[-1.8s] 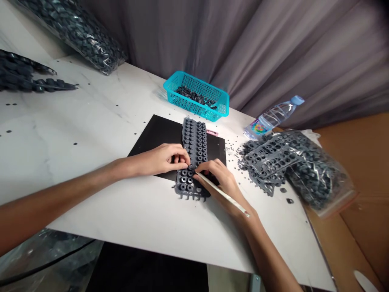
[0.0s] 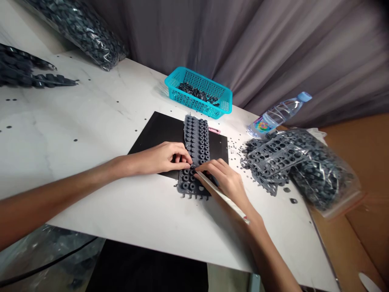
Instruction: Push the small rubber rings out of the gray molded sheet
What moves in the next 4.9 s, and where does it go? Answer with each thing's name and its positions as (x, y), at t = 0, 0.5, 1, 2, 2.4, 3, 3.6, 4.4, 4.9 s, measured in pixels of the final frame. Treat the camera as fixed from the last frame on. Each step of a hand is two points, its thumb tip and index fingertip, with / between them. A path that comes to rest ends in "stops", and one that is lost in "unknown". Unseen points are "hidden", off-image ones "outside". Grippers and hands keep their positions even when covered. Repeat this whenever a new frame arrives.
white stick tool: (223, 197) (218, 205) (217, 204) (227, 196) (224, 205) (221, 206) (237, 194) (226, 205) (224, 205)
right hand: (197, 175)/(198, 172) (196, 172)/(194, 167) (204, 167)/(202, 159) (200, 177)/(200, 173) (199, 176)/(196, 168) (199, 173)/(197, 167) (213, 172)/(211, 170) (201, 177)/(196, 175) (203, 174)/(200, 153)

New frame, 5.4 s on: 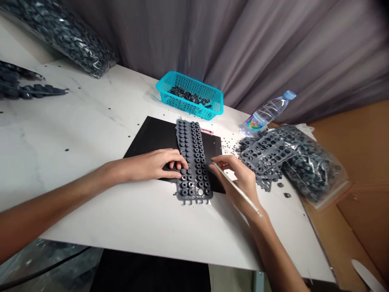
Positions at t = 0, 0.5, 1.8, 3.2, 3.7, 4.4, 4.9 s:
white stick tool: (237, 189) (225, 198) (225, 198) (219, 205) (225, 192) (223, 200) (215, 209)
right hand: (214, 166)/(213, 161) (198, 181)/(195, 179) (198, 181)/(194, 176) (194, 179)/(190, 171) (210, 164)/(208, 155) (196, 181)/(194, 176) (194, 178)/(191, 170)

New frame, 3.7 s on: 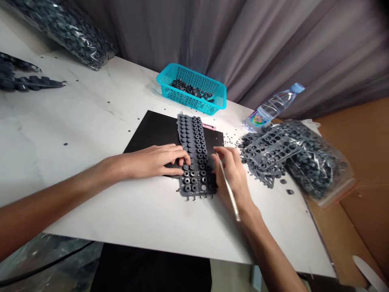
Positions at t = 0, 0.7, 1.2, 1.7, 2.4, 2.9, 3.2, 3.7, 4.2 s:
white stick tool: (229, 188) (227, 196) (218, 205) (247, 171) (221, 199) (218, 202) (216, 204) (209, 209) (222, 201)
left hand: (184, 172)/(188, 167) (184, 173)/(188, 167) (184, 172)/(187, 167) (184, 173)/(188, 168) (183, 173)/(183, 168) stops
right hand: (213, 160)/(211, 150) (199, 176)/(197, 172) (196, 174)/(193, 166) (240, 159)/(238, 155) (192, 179)/(192, 175) (190, 176)/(192, 174) (189, 175)/(190, 167) (191, 173)/(189, 166) (193, 179)/(191, 174)

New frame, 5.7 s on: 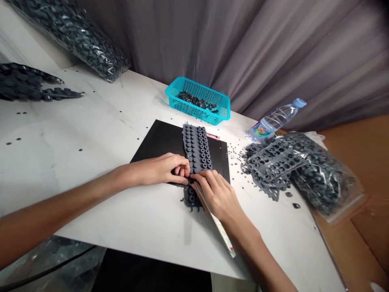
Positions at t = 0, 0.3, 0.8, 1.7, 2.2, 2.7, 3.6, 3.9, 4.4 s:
white stick tool: (216, 221) (214, 220) (230, 208) (223, 212) (221, 213) (238, 199) (221, 211) (219, 215) (212, 214)
right hand: (195, 183)/(193, 176) (196, 181)/(196, 173) (202, 185)/(202, 182) (194, 186)/(192, 176) (196, 182)/(193, 174) (211, 178)/(207, 171) (195, 183)/(197, 181) (195, 182)/(193, 176) (196, 179)/(195, 173)

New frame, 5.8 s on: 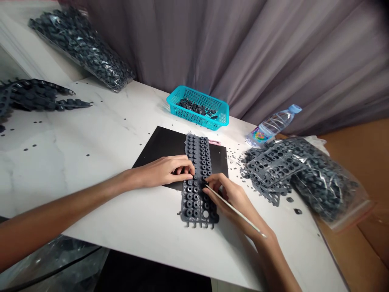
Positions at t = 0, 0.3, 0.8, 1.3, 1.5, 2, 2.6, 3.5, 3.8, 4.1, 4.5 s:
white stick tool: (235, 211) (231, 214) (230, 214) (229, 218) (227, 217) (227, 216) (227, 216) (225, 215) (225, 214) (225, 213) (232, 215)
small pink cutter: (215, 143) (215, 143) (215, 143) (215, 143) (215, 143) (224, 143) (225, 131) stops
left hand: (192, 178)/(193, 176) (191, 185)/(196, 181) (192, 185)/(196, 182) (194, 155)/(196, 155) (212, 146)/(215, 141) (222, 141)/(226, 143) (234, 144)/(233, 141) (215, 121)/(216, 118) (219, 121)/(219, 120) (216, 124)/(221, 121) (198, 168)/(199, 166)
right hand: (208, 188)/(208, 184) (204, 190)/(204, 192) (203, 191)/(204, 191) (203, 191)/(204, 192) (203, 190)/(204, 191) (203, 190)/(204, 190) (203, 191)/(206, 191) (202, 191)/(205, 191) (201, 190)/(205, 189) (202, 190)/(205, 190) (207, 191)/(208, 192)

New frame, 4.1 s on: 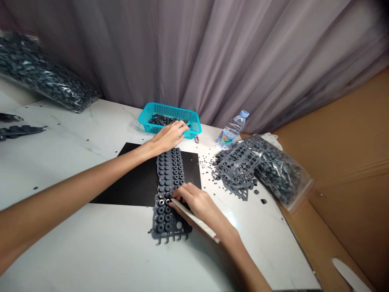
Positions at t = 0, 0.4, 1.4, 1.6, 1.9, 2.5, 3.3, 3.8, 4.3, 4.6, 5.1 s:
white stick tool: (195, 220) (199, 219) (205, 150) (200, 150) (199, 148) (210, 145) (203, 134) (204, 134) (208, 135) (211, 132) (206, 136)
left hand: (183, 134)/(187, 131) (166, 180)/(167, 177) (165, 194)/(165, 189) (165, 193)/(164, 189) (166, 193)/(165, 189) (168, 190)/(164, 190) stops
right hand: (172, 202)/(176, 200) (175, 201)/(177, 202) (211, 143)/(206, 137) (203, 143)/(200, 138) (202, 143)/(204, 143) (212, 143)/(210, 141) (199, 138)/(201, 140) (198, 138)/(201, 141) (205, 138)/(207, 136) (206, 138)/(208, 141) (205, 143)/(207, 141)

